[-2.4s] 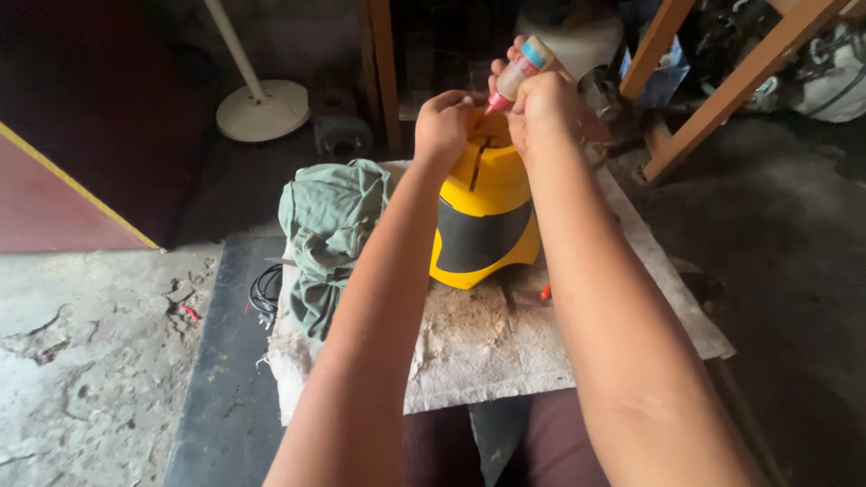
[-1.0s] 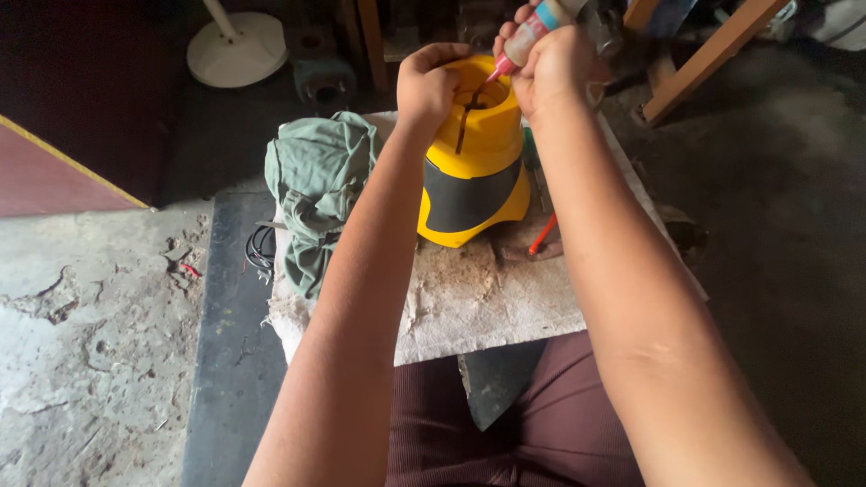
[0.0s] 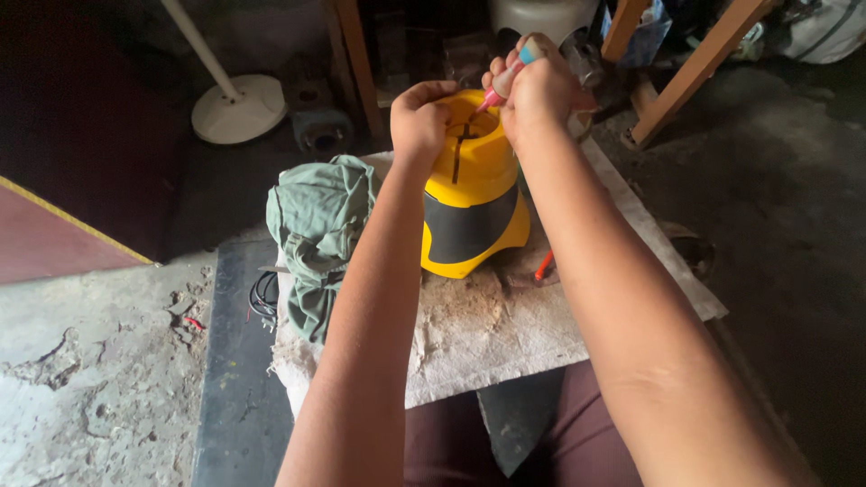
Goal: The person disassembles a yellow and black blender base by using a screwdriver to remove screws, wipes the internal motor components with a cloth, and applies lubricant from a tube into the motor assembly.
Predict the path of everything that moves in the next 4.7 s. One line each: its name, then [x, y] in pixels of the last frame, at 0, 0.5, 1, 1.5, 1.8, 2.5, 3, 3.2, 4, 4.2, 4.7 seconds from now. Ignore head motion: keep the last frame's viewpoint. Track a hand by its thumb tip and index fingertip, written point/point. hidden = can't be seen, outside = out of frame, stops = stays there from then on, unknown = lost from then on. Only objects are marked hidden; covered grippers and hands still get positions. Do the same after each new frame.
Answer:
small lubricant bottle with pink nozzle: [511, 73] [513, 71] [506, 71] [494, 64] [496, 63] [500, 56] [504, 48] [464, 37] [498, 59] stops
right hand: [520, 51]/[522, 55] [518, 53]/[522, 59] [518, 44]/[518, 55] [502, 72]/[499, 44] [508, 43]/[502, 47] [512, 38]/[512, 40] [488, 10]/[499, 4] outside/[467, 16] outside/[517, 20] outside/[511, 28] outside/[511, 39]

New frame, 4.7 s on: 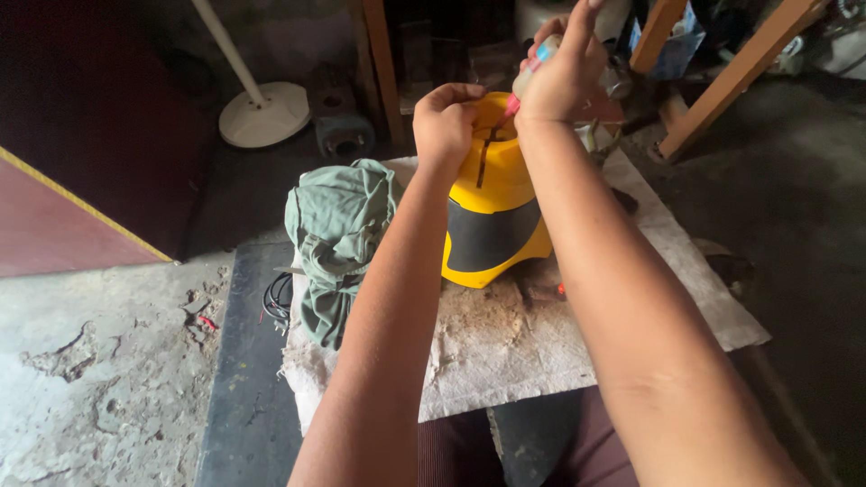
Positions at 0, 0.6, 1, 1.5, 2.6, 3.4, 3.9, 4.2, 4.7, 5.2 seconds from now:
small lubricant bottle with pink nozzle: [532, 72] [532, 71] [526, 65] [515, 64] [487, 74] [489, 76] [477, 73] [480, 73] [484, 76] [490, 73]
left hand: [469, 109]/[482, 92] [469, 108]/[481, 91] [472, 104]/[481, 90] [472, 105]/[481, 91] [468, 107]/[445, 76] [462, 102]/[444, 80] stops
right hand: outside/[548, 47] outside/[552, 42] [522, 42]/[551, 5] [515, 67]/[513, 12] [497, 72]/[470, 49] [498, 59]/[486, 53] [491, 70]/[467, 49] [488, 82]/[461, 53] [492, 74]/[469, 62] [498, 62]/[482, 50]

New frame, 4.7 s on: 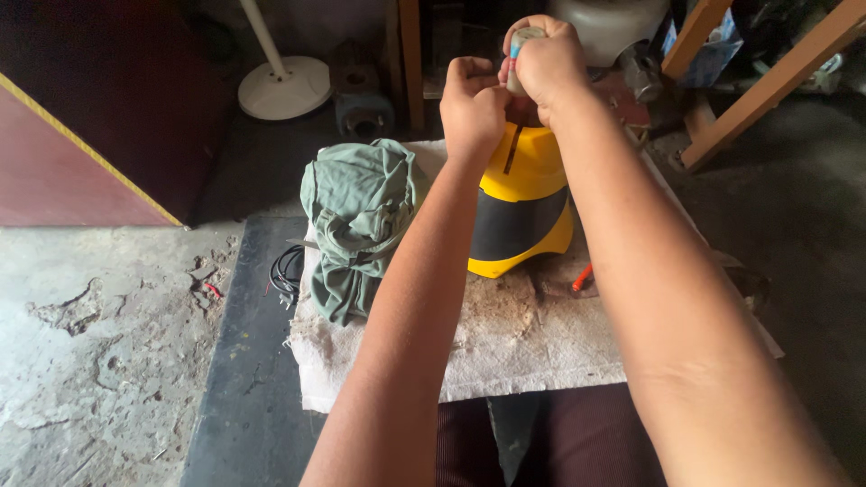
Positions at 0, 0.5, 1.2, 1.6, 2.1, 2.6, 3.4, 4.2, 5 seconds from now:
small lubricant bottle with pink nozzle: [521, 61] [527, 59] [522, 61] [547, 49] [562, 44] [663, 140] hidden hidden hidden
yellow and black blender base: [518, 185] [514, 182] [516, 182] [516, 182] [516, 179] [522, 180] [522, 185] [522, 200] [526, 203]
left hand: [500, 91]/[487, 68] [494, 89]/[483, 68] [495, 87]/[492, 73] [489, 88]/[487, 74] [490, 88]/[489, 72] [491, 87]/[489, 71] [496, 84]/[481, 63] [517, 135]/[517, 76] [516, 130]/[514, 75]
right hand: [529, 60]/[507, 45] [537, 47]/[522, 34] [532, 61]/[513, 45] [553, 52]/[551, 19] [573, 36]/outside [676, 113]/[671, 115] [547, 31]/[542, 55] [576, 153]/[557, 122] [569, 151]/[568, 120]

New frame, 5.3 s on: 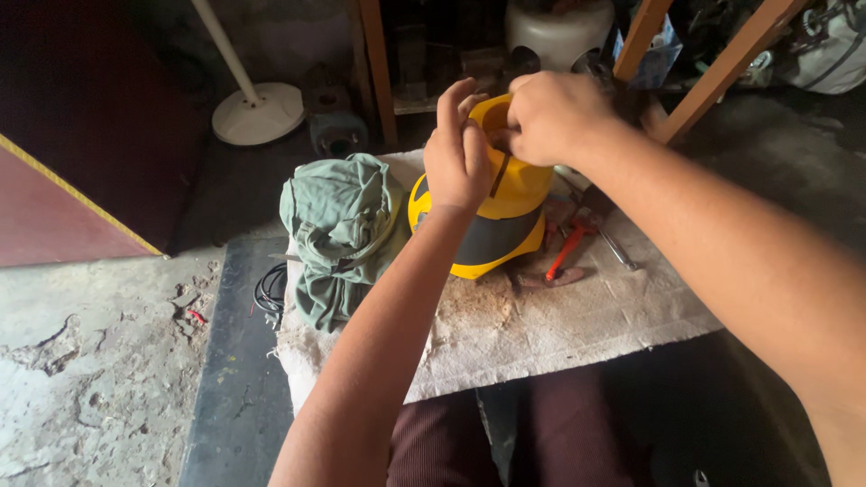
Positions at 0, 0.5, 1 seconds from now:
left hand: [469, 124]/[465, 78] [452, 112]/[447, 70] [444, 99]/[446, 76]
right hand: [502, 140]/[525, 129] [552, 11]/[512, 18] [533, 2]/[490, 21]

